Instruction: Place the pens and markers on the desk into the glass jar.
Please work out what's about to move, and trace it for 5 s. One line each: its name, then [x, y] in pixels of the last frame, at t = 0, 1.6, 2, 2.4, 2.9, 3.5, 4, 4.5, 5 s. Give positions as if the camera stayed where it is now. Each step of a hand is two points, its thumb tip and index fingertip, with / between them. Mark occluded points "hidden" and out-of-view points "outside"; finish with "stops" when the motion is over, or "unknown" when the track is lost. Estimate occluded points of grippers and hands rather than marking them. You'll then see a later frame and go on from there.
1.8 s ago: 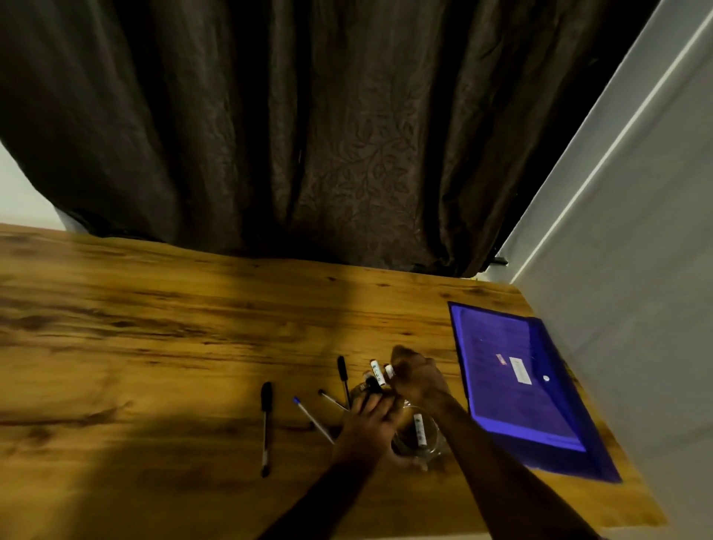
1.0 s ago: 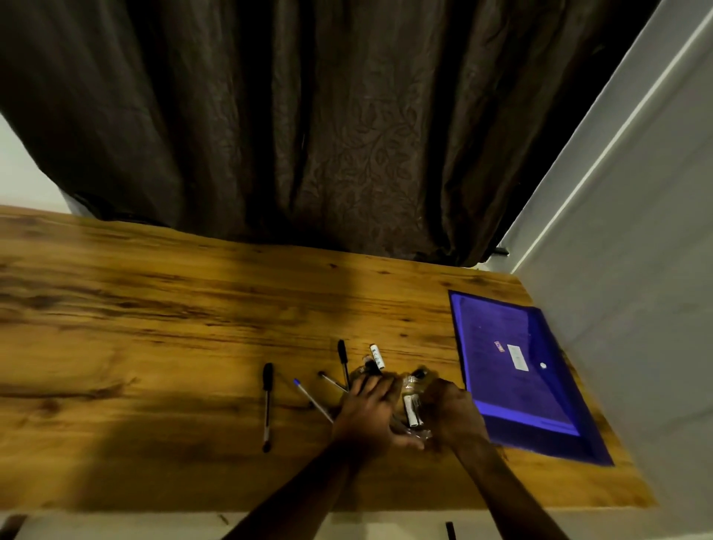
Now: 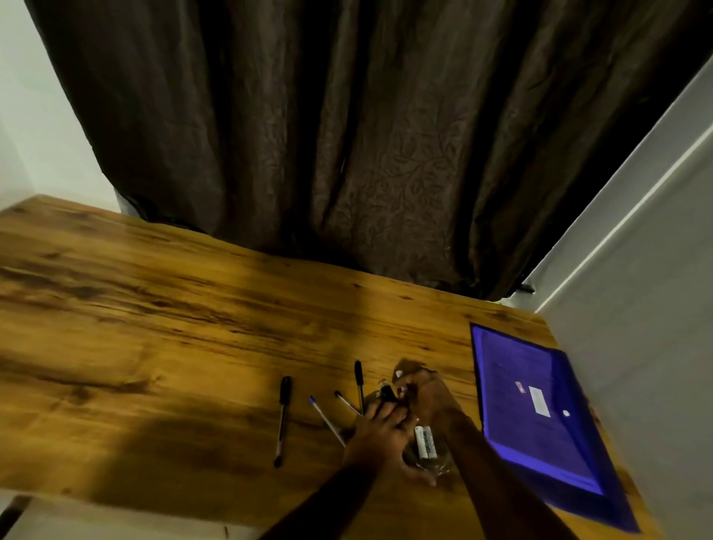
small black binder clip: hidden [409, 378] hidden hidden hidden [449, 414] [439, 429] [444, 446] [444, 446]
left hand: [441, 479]/[412, 413] [442, 472]/[422, 403] [419, 510]/[410, 464] unknown
right hand: [405, 391]/[399, 382] [398, 385]/[394, 377] [417, 385]/[419, 377] unknown

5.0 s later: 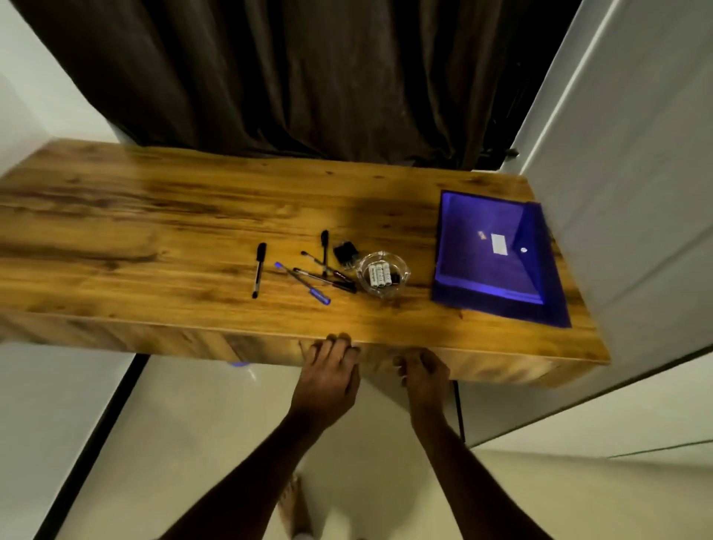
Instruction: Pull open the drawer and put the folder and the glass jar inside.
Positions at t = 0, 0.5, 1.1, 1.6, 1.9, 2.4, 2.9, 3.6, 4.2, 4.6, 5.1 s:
purple plastic folder: [497, 255] [497, 255] [497, 255] [497, 255] [497, 255] [497, 255] [497, 255] [493, 255] [497, 243] [518, 282] [528, 514]
wooden drawer: [401, 361] [401, 361] [414, 362] [405, 368] [392, 387] [386, 415] [362, 422] stops
left hand: [355, 365]/[353, 354] [341, 414]/[341, 401] [314, 390]/[312, 347] [313, 395]/[316, 349] [316, 413]/[319, 367] [321, 403]/[308, 413] [248, 363]/[229, 370] [409, 316]/[407, 310] [432, 282]/[432, 285] [457, 297]/[464, 308] outside
right hand: [407, 351]/[399, 356] [400, 353]/[391, 357] [393, 387]/[389, 386] [393, 374]/[389, 377] [371, 421]/[367, 426] [377, 406]/[387, 418] [397, 368]/[404, 379] [551, 299]/[571, 303] [561, 296]/[555, 281] [615, 362]/[609, 342] outside

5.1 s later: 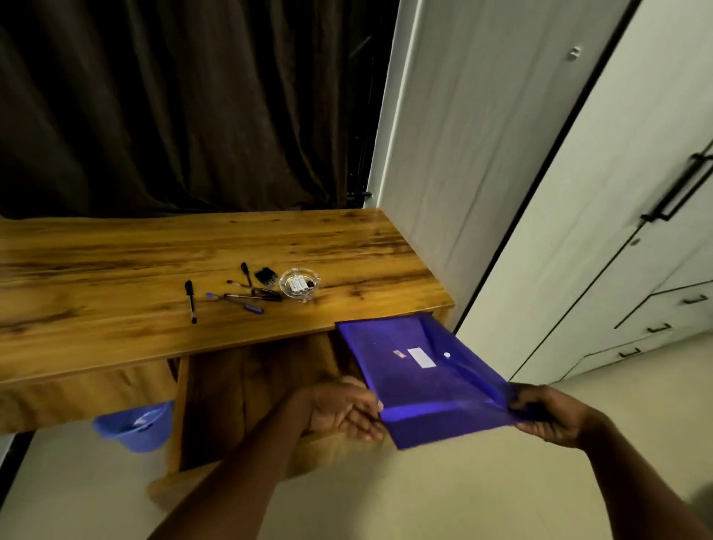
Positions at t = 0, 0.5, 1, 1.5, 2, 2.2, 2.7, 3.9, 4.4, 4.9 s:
purple plastic folder: [426, 375] [400, 389] [378, 362] [377, 365] [371, 366] stops
clear glass jar: [299, 284] [299, 284] [299, 284] [299, 284] [299, 284] [299, 284] [296, 283] [302, 363] [300, 352] [299, 349]
left hand: [381, 407]/[382, 415] [352, 408]/[353, 418] [339, 385]/[341, 381] [342, 388]/[335, 384] [308, 349]/[302, 357] [241, 336]/[230, 323] [194, 378]/[182, 337] [189, 375]/[182, 344] [189, 379]/[181, 344] [192, 369]/[183, 344]
right hand: [512, 411]/[498, 399] [476, 405]/[465, 399] [424, 355]/[424, 344] [421, 371]/[417, 367] [379, 329]/[383, 331] [341, 305]/[343, 306] [293, 305]/[292, 262] [297, 388]/[294, 350] [291, 370]/[300, 353] [288, 363]/[297, 351]

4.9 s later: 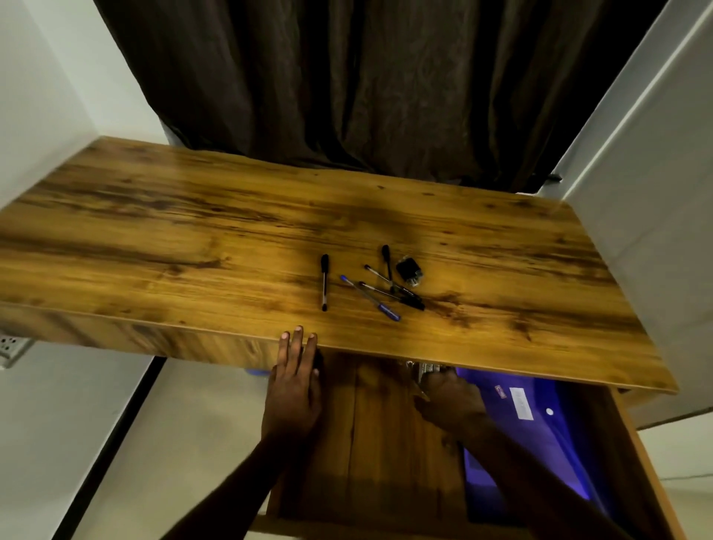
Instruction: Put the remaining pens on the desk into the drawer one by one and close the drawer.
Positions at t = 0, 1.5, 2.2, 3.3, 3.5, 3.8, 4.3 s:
blue pen: [371, 298] [383, 315] [326, 428] [299, 465] stops
black capped pen: [324, 282] [324, 282] [324, 282] [324, 282] [324, 282] [325, 284] [331, 310]
left hand: [314, 370]/[310, 336] [300, 377]/[295, 335] [296, 372]/[290, 334] [298, 372]/[289, 335] [297, 367]/[290, 335] [295, 379]/[289, 333] [293, 373]/[288, 332]
right hand: [415, 394]/[426, 379] [422, 316]/[420, 308] [336, 399]/[330, 392] [325, 382]/[325, 377] [329, 316]/[328, 314] [324, 278]/[321, 266] [320, 293]/[322, 270]

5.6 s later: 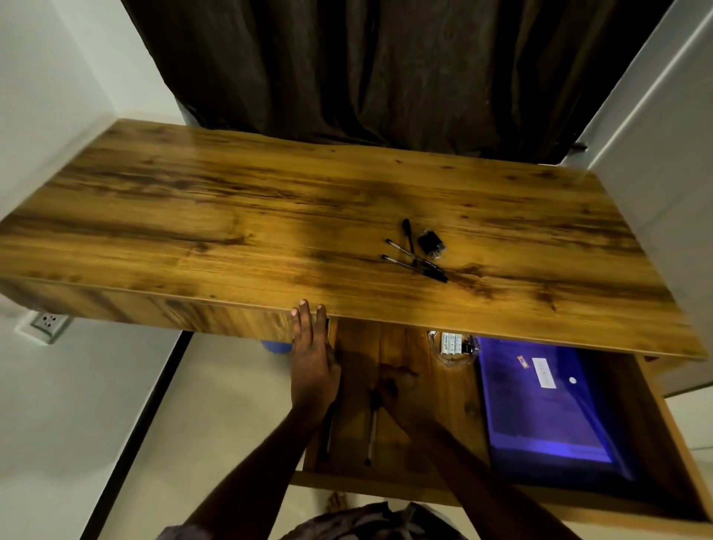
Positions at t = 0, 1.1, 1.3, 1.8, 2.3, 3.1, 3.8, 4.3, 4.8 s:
black capped pen: [414, 256] [435, 237] [444, 244] [439, 346] [418, 427] [412, 426] stops
black capped pen: [414, 268] [414, 268] [414, 268] [414, 268] [414, 268] [414, 268] [413, 265] [458, 373] [429, 426]
right hand: [375, 386]/[371, 377] [455, 247]/[450, 247] [469, 245]/[459, 243] [440, 307]/[444, 316] [410, 376]/[417, 385] [425, 326]/[428, 333] [439, 272]/[436, 271] [474, 339]/[468, 343] [444, 402]/[431, 395]

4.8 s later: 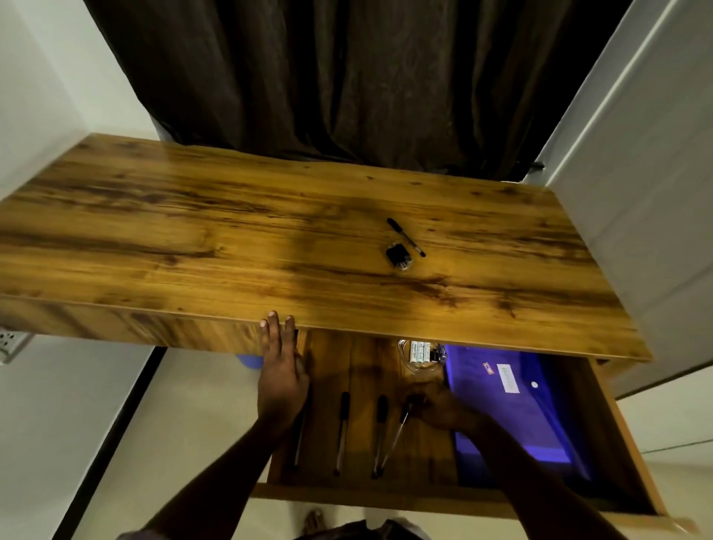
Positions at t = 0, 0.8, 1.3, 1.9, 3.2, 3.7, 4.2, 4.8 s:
black capped pen: [407, 237] [407, 237] [407, 237] [407, 237] [452, 273] [444, 421] [438, 438] [436, 436]
right hand: [413, 410]/[401, 404] [412, 402]/[404, 394] [375, 404]/[377, 391] [386, 338]/[389, 342] [453, 259]/[454, 246] [436, 403]/[434, 383] [431, 413]/[434, 416] [424, 291]/[422, 286]

